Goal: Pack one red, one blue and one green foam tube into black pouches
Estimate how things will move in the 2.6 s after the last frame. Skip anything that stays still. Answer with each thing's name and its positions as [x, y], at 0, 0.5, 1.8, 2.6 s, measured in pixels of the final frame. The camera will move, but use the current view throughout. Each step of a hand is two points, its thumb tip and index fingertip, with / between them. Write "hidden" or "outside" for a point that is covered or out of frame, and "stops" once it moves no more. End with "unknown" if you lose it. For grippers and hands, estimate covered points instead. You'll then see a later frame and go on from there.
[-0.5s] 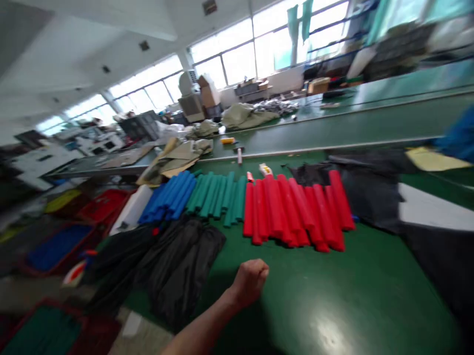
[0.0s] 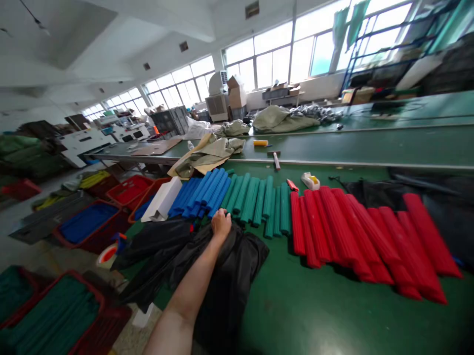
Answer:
green foam tube: [226, 195] [231, 187] [267, 209] [368, 220]
blue foam tube: hidden [212, 187] [215, 182] [394, 261]
left hand: [229, 214]/[226, 211] [231, 197]/[229, 201] [214, 191]/[210, 192] [360, 258]/[360, 260]

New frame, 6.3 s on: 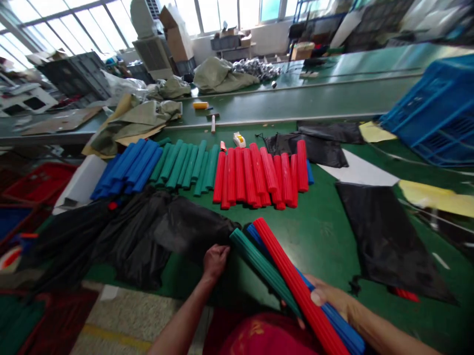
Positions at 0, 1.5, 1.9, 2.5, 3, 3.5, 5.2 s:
blue foam tube: [313, 291] [295, 286] [292, 284] [287, 283] [295, 284] [299, 296] [308, 302]
red foam tube: [296, 284] [286, 299] [282, 297] [273, 293] [277, 287] [294, 316] [292, 313]
black drawstring pouch: [194, 227] [200, 213] [199, 209] [200, 208] [214, 206] [204, 210] [214, 209]
left hand: [226, 249]/[229, 252] [225, 235]/[226, 237] [223, 225]/[225, 227] [240, 225]/[237, 233] [233, 240]/[238, 240] [246, 231]/[248, 232] [257, 240]/[250, 236]
right hand: [313, 301]/[287, 284] [307, 317]/[277, 288] [307, 321]/[276, 281] [307, 333]/[282, 297] [308, 331]/[288, 299] [310, 335]/[283, 298] [318, 342]/[283, 302]

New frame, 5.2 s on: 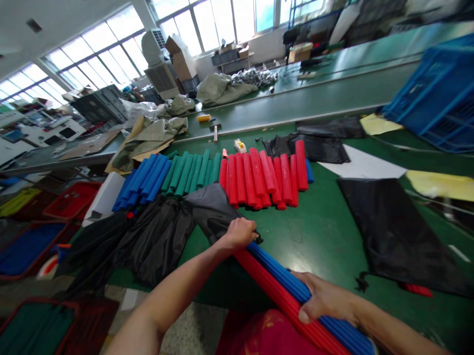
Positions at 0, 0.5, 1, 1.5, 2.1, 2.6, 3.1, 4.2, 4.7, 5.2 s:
green foam tube: hidden hidden hidden [255, 281] [265, 294] [266, 306] [267, 326] hidden [189, 283] [203, 321]
blue foam tube: [300, 290] [293, 283] [289, 280] [278, 269] [302, 297] [311, 303] [265, 277] hidden [205, 245] [244, 327]
red foam tube: [285, 301] [271, 279] [278, 286] [272, 282] [295, 308] [297, 311] [240, 289] hidden [177, 241] [249, 286]
black drawstring pouch: [215, 211] [219, 214] [225, 216] [225, 216] [220, 233] [231, 235] [227, 236] [185, 262] [236, 288] [222, 269]
left hand: [255, 238]/[250, 234] [232, 242]/[237, 242] [234, 254]/[238, 244] [217, 261]/[224, 253] [248, 255]/[253, 254] [259, 280]/[267, 279] [233, 272]/[235, 268] [197, 268]/[200, 261] [175, 281]/[186, 273] [195, 296]/[193, 295]
right hand: [306, 323]/[279, 292] [305, 319]/[289, 297] [310, 312]/[279, 288] [295, 290]/[277, 279] [295, 302]/[274, 285] [291, 293]/[278, 283] [257, 247]/[249, 281] unknown

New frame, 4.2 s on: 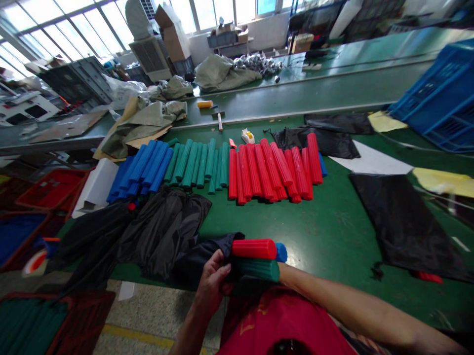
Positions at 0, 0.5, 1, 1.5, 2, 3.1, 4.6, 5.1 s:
green foam tube: hidden [239, 285] [255, 323] [239, 301] [231, 300] hidden hidden hidden
blue foam tube: hidden [250, 241] [308, 329] [294, 337] [256, 315] outside hidden hidden
red foam tube: hidden [214, 237] [304, 284] [273, 290] [272, 262] outside hidden hidden
black drawstring pouch: [206, 256] [272, 286] [247, 265] [246, 255] [254, 275] [428, 170] [358, 199] [358, 199]
blue foam tube: [323, 166] [323, 166] [323, 166] [323, 166] [323, 166] [323, 166] [323, 166] [334, 158]
black drawstring pouch: [289, 138] [289, 138] [289, 138] [289, 138] [289, 138] [289, 138] [289, 138] [305, 134]
left hand: [231, 264]/[229, 255] [227, 284]/[230, 272] [243, 297]/[236, 295] [227, 273]/[220, 282] [213, 259]/[206, 268] [456, 124]/[457, 127] unknown

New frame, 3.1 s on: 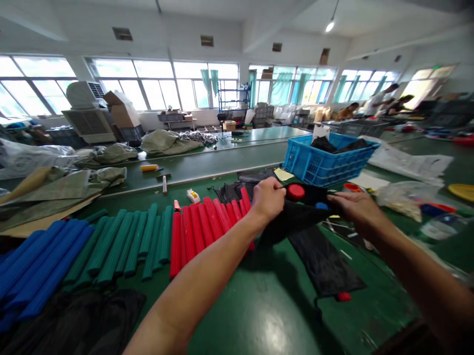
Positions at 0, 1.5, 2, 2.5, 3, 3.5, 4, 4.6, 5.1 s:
black drawstring pouch: [295, 215] [281, 238] stops
blue foam tube: [256, 214] [256, 214] [261, 206] [259, 197] [225, 175] [172, 285] [188, 301] [186, 305] [197, 306]
black drawstring pouch: [230, 192] [230, 192] [238, 189] [230, 178] [193, 142] [143, 241] [151, 260] [109, 156] [158, 248]
right hand: [326, 201]/[328, 208] [248, 200]/[249, 198] [251, 196]/[255, 199] [243, 186]/[247, 182] [218, 156]/[220, 158] [166, 252]/[168, 255] [176, 270]/[173, 282] [171, 311]/[175, 309] [204, 326]/[198, 319]

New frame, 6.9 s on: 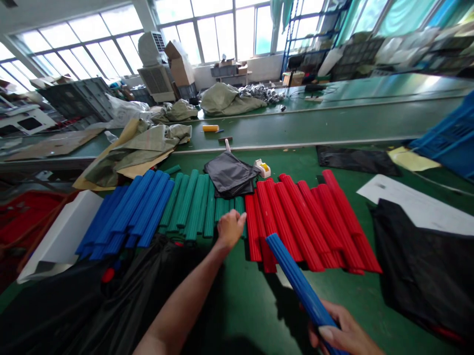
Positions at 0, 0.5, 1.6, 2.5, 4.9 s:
blue foam tube: [302, 288] [300, 285] [289, 275] [332, 278] hidden
green foam tube: [240, 209] [240, 209] [226, 225] [339, 295] hidden
left hand: [247, 216]/[242, 219] [232, 231]/[224, 228] [230, 240]/[223, 237] [257, 238]/[255, 249] [245, 176]/[243, 176]
right hand: [321, 323]/[299, 304] [292, 268]/[280, 267] [280, 253]/[270, 255] [327, 265]/[304, 260] unknown

